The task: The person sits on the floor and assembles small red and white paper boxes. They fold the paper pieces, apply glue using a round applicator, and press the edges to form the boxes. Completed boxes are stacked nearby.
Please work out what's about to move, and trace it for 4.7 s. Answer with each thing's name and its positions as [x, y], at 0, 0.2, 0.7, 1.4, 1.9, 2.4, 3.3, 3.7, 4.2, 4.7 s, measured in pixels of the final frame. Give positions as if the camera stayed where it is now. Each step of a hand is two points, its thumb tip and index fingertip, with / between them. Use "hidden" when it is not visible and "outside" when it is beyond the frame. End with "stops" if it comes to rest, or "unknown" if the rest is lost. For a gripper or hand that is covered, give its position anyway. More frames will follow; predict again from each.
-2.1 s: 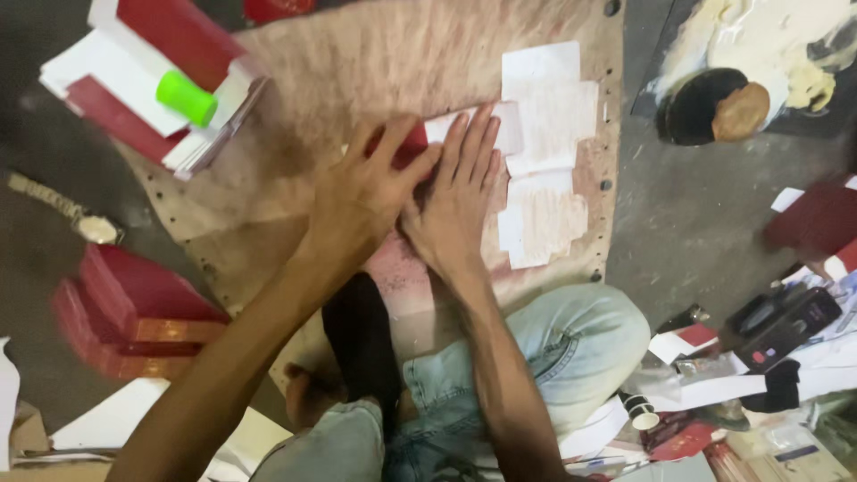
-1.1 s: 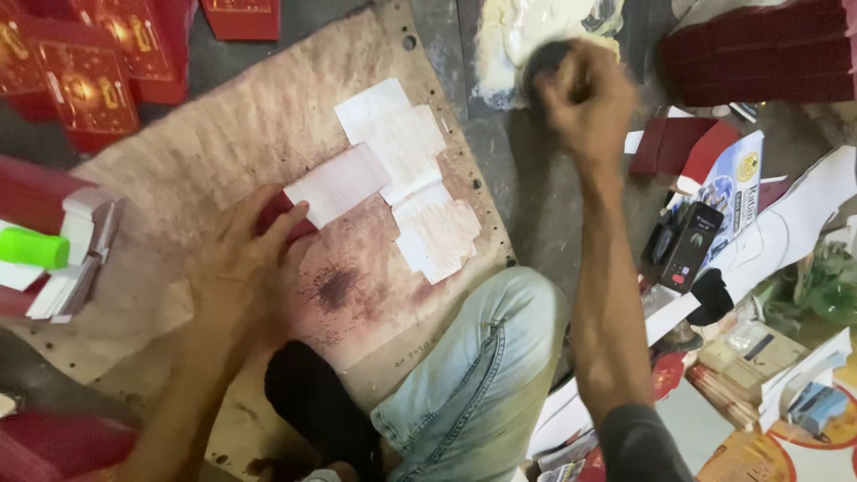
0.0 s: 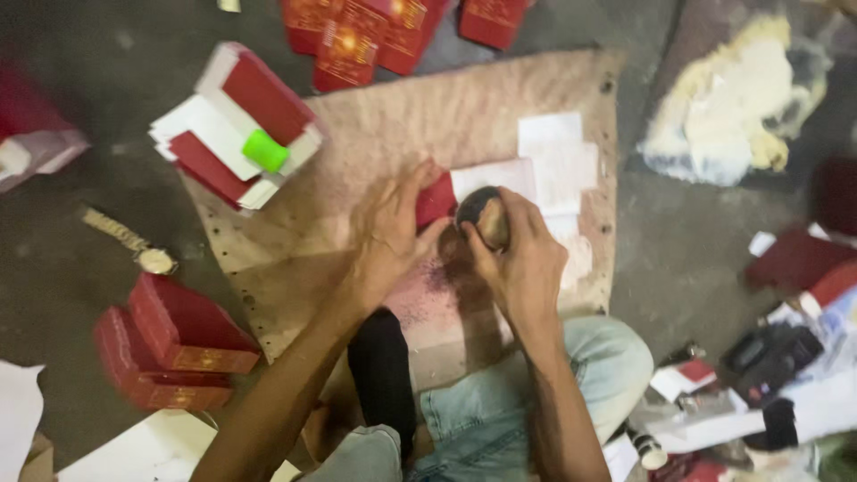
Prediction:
round black glue applicator with wooden knob: [483, 218] [515, 194] [480, 204] [530, 160] [535, 206] [609, 135] stops
stack of narrow red and white box blanks: [453, 191] [457, 196] [447, 194] [455, 193] [454, 192] [459, 191] [477, 188] [489, 181] hidden hidden
bundle of narrow red box blanks with white ends: hidden hidden hidden hidden hidden hidden [634, 189] [643, 170] outside outside
left hand: [447, 220]/[423, 158] [452, 225]/[428, 166] [447, 224]/[433, 165] [452, 222]/[431, 166] [451, 219]/[436, 174] [424, 212]/[438, 176] [448, 206]/[477, 156] [458, 186]/[464, 157] outside unknown
right hand: [467, 212]/[504, 178] [495, 193]/[534, 160] [478, 215]/[521, 178] [498, 172]/[548, 135] [512, 206]/[577, 184] [515, 192]/[567, 140] [662, 204]/[676, 189] [651, 193]/[669, 179] outside unknown

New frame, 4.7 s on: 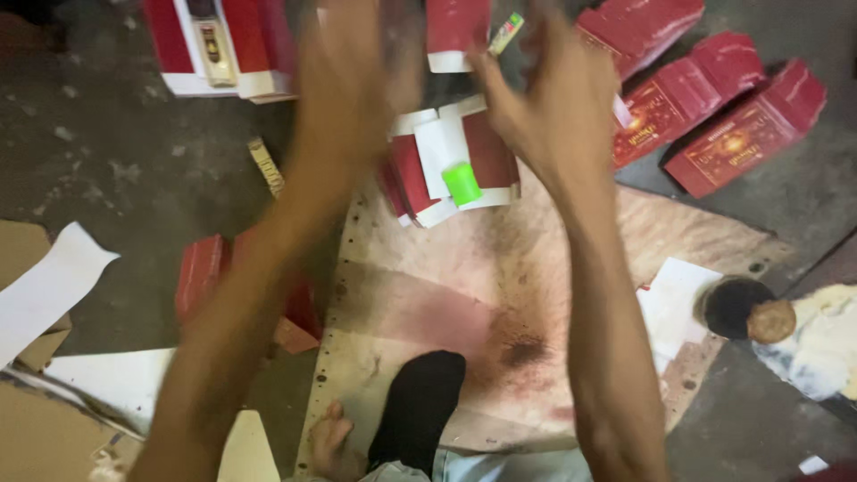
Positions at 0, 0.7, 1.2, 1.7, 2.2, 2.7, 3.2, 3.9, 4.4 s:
stack of wide white and red box blanks: hidden [582, 290] [494, 337] [492, 349] [489, 351] [494, 344] [506, 353] [541, 358] [534, 352]

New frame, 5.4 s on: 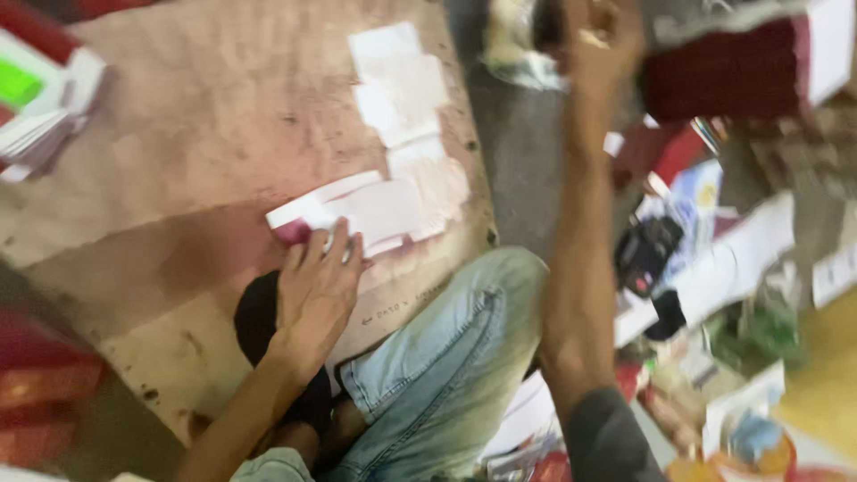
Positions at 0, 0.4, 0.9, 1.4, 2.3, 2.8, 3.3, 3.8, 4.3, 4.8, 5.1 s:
round black glue applicator with wooden knob: hidden [582, 64] [441, 218] [384, 222] [373, 238] [424, 212] [406, 222] [396, 182] [399, 228] [456, 125] [456, 125]
left hand: [356, 269]/[353, 239] [344, 253]/[351, 233] [354, 251]/[311, 184] [352, 254]/[314, 188] [339, 252]/[309, 189] [347, 252]/[368, 223] [337, 258]/[367, 220] [348, 257]/[331, 194] [342, 253]/[310, 192] [329, 225]/[339, 183] [338, 230]/[338, 165]

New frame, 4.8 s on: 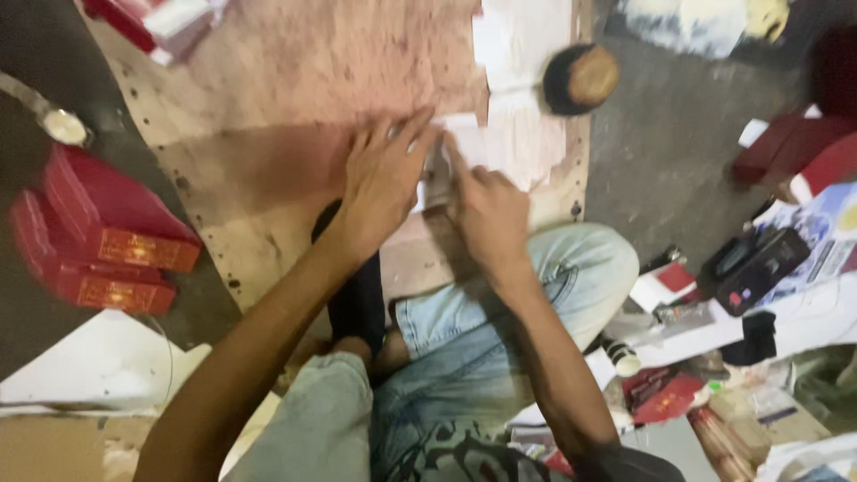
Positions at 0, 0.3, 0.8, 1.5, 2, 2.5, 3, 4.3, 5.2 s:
stack of wide white and red box blanks: [433, 158] [441, 165] [450, 162] [411, 179] [367, 212] [374, 205] [377, 214] [379, 211] [373, 213]
left hand: [418, 167]/[437, 125] [425, 175]/[439, 107] [432, 155]/[456, 116] [404, 205]/[402, 166] [357, 241]/[353, 212] [343, 237]/[333, 192] [347, 235]/[336, 207] [340, 218]/[321, 190] [337, 205]/[335, 206]
right hand: [485, 179]/[479, 125] [490, 201]/[496, 147] [459, 227]/[492, 216] [444, 235]/[459, 212] [411, 219]/[420, 212] [393, 229]/[399, 222] [407, 208]/[410, 194] [410, 209]/[404, 193] [413, 234]/[414, 218]

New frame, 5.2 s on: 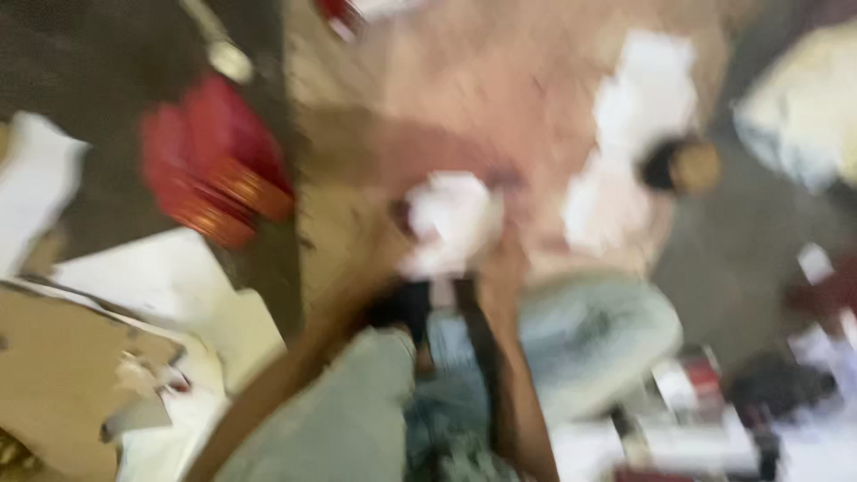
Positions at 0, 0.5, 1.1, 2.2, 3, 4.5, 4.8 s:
stack of wide white and red box blanks: [446, 222] [456, 222] [438, 196] [434, 181] [445, 209] [397, 171] [415, 184]
left hand: [419, 204]/[412, 205] [432, 205]/[428, 183] [419, 203]/[414, 177] [422, 193]/[414, 183] [415, 202]/[411, 181] [379, 181]/[377, 163] [378, 189]/[373, 156]
right hand: [479, 253]/[480, 239] [501, 232]/[487, 221] [493, 231]/[495, 214] [478, 219]/[481, 210] [482, 226]/[480, 207] [464, 225]/[480, 204] [460, 224]/[484, 207]

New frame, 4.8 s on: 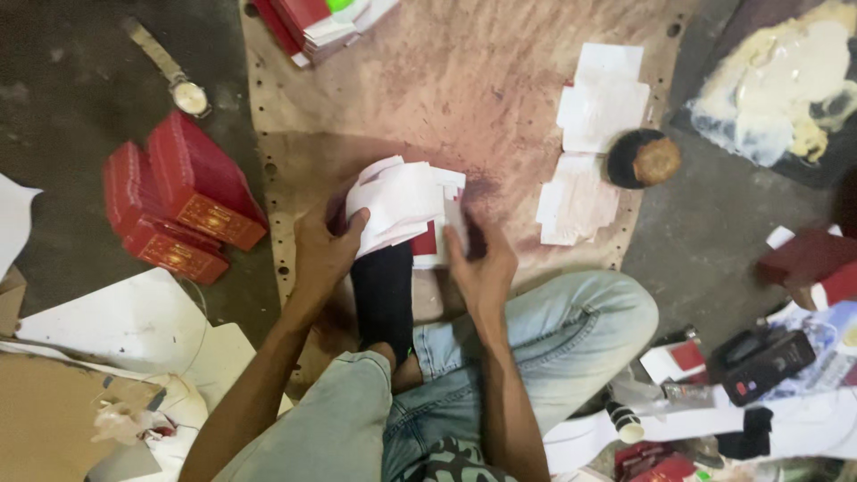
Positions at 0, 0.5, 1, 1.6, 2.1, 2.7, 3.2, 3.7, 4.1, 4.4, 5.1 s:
stack of wide white and red box blanks: [392, 205] [393, 199] [412, 201] [412, 217] [415, 225] [381, 200] [394, 198] [401, 198] [423, 230] [413, 208] [415, 213]
left hand: [357, 213]/[349, 182] [364, 209]/[360, 175] [379, 215]/[371, 194] [389, 219]/[383, 199] [389, 220]/[382, 199] [359, 206]/[341, 171] [382, 221]/[380, 205] [394, 219]/[383, 198] [398, 220]/[374, 190] stops
right hand: [439, 240]/[461, 222] [451, 227]/[465, 216] [455, 234]/[454, 214] [452, 235]/[448, 216] [453, 236]/[448, 224] [456, 266]/[449, 256] [460, 244]/[460, 224] [457, 238]/[454, 222] [460, 235]/[456, 225] [459, 237]/[453, 221] [444, 236]/[444, 217]

